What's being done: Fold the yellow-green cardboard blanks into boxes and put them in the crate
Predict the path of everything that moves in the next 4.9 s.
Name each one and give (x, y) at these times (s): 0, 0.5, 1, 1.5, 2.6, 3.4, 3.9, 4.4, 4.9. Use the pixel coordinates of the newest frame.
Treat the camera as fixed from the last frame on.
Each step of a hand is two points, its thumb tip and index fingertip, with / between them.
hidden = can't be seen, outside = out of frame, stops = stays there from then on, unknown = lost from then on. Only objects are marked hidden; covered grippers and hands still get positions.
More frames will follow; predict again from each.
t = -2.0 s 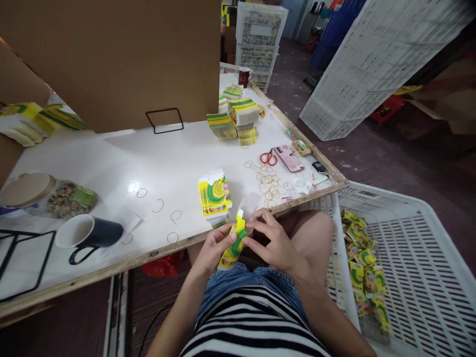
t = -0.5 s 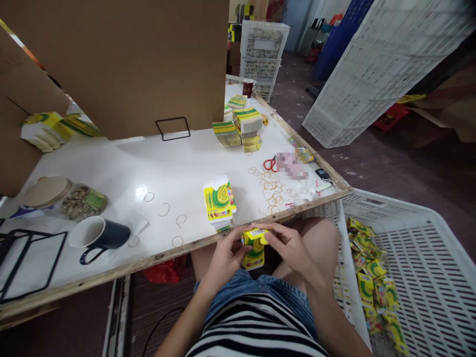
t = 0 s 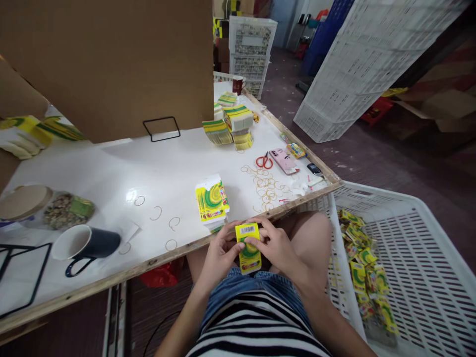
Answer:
yellow-green cardboard box: (213, 197) (213, 197) (214, 197) (219, 212) (221, 248) (226, 238) (238, 239) (242, 233) (247, 226)
left hand: (247, 243)/(244, 223) (236, 230)/(232, 210) (220, 223)/(214, 205) (210, 221)/(209, 206) (227, 239)/(236, 225) (231, 235)/(238, 223) (236, 229)/(237, 221) (237, 227)/(239, 222) (246, 232)/(240, 220)

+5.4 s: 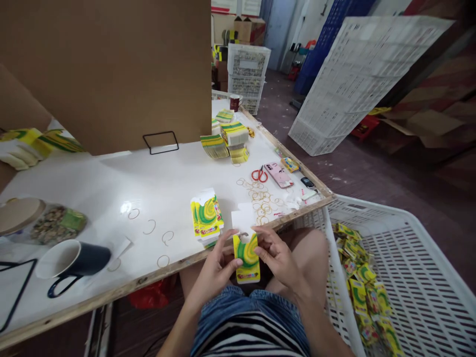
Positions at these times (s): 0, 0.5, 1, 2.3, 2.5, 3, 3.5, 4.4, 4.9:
yellow-green cardboard box: (246, 252) (250, 265) (242, 255) (246, 257) (245, 257) (246, 261) (251, 254) hidden hidden
yellow-green cardboard box: (207, 213) (207, 213) (207, 213) (207, 213) (207, 213) (207, 213) (207, 213) (206, 212) (218, 213)
left hand: (244, 260)/(238, 233) (247, 267)/(235, 232) (240, 258)/(240, 238) (243, 251)/(244, 242) (243, 251)/(243, 242) (241, 252)/(245, 243) (241, 252)/(243, 234) (214, 238)/(212, 220) (209, 235)/(205, 218)
right hand: (255, 248)/(251, 232) (254, 246)/(253, 246) (250, 249)/(246, 237) (253, 241)/(254, 244) (254, 242)/(255, 244) (250, 243)/(248, 244) (257, 234)/(255, 233) (261, 225)/(259, 226) (229, 221)/(230, 223)

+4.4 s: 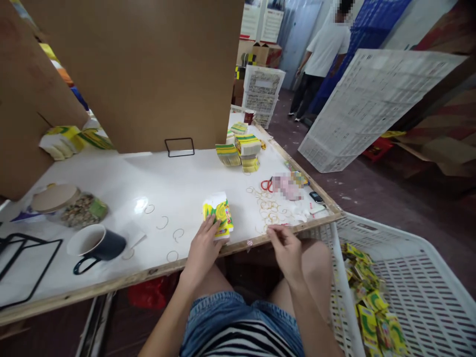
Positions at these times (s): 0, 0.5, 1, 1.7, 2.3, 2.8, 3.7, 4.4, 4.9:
yellow-green cardboard box: (219, 212) (230, 214) (229, 229) (228, 246) (225, 251) (235, 243) (246, 255) (247, 254) (255, 255)
left hand: (223, 238)/(223, 221) (222, 233)/(219, 217) (224, 234)/(233, 223) unknown
right hand: (270, 230)/(268, 231) (240, 223)/(240, 225) (239, 236)/(240, 233) (237, 243)/(235, 224) (235, 249)/(230, 239) (241, 241)/(241, 250) (256, 239)/(253, 228) (250, 244)/(249, 233) (262, 242)/(260, 235)

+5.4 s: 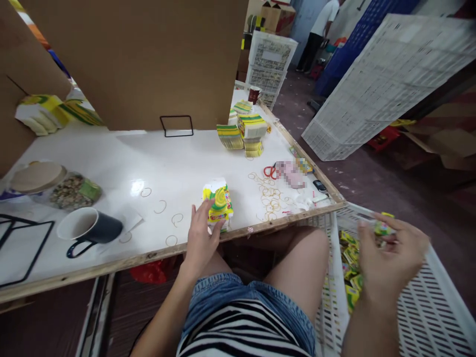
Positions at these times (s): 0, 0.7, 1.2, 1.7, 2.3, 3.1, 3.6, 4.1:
yellow-green cardboard box: (219, 199) (231, 211) (241, 236) (237, 235) (235, 236) (240, 228) (249, 251) (246, 242)
left hand: (225, 220)/(220, 203) (225, 221)/(231, 209) (234, 237)/(245, 229) (232, 229)/(242, 223) (235, 233)/(244, 222) (237, 228)/(232, 216) (244, 250)/(239, 231) (242, 241)/(243, 223)
right hand: (353, 218)/(361, 212) (242, 219)/(245, 212) (244, 227)/(237, 212) (242, 231)/(238, 223) (242, 229)/(236, 224) (247, 222)/(249, 232) (252, 230)/(249, 236) (253, 231)/(247, 224)

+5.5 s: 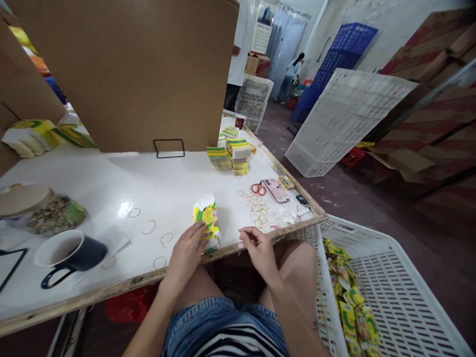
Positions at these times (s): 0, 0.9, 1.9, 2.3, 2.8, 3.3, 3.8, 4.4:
yellow-green cardboard box: (207, 216) (218, 218) (225, 244) (227, 246) (237, 242) (254, 260) (257, 254) (260, 256)
left hand: (205, 239)/(209, 228) (217, 247)/(227, 240) (221, 241)/(231, 232) (225, 237)/(229, 228) (234, 244)/(220, 220) (248, 267)/(241, 234) (251, 260)/(249, 235) (254, 262)/(251, 237)
right hand: (242, 233)/(239, 235) (225, 224)/(222, 226) (232, 246)/(231, 239) (232, 247)/(231, 247) (243, 243)/(244, 233) (259, 242)/(256, 241) (260, 251)/(256, 236) (258, 253)/(254, 236)

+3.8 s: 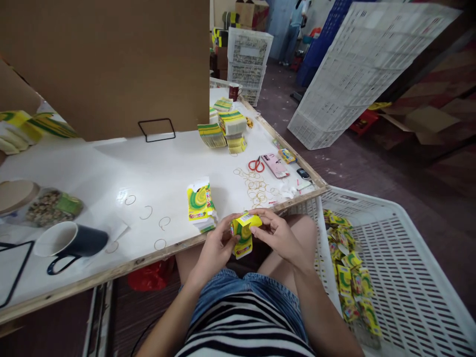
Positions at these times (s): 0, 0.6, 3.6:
dark blue mug: (71, 242) (71, 242) (73, 254)
left hand: (243, 238)/(241, 215) (245, 240)/(243, 216) (62, 263)/(67, 284)
right hand: (252, 229)/(248, 215) (250, 231)/(246, 215) (240, 248)/(248, 234)

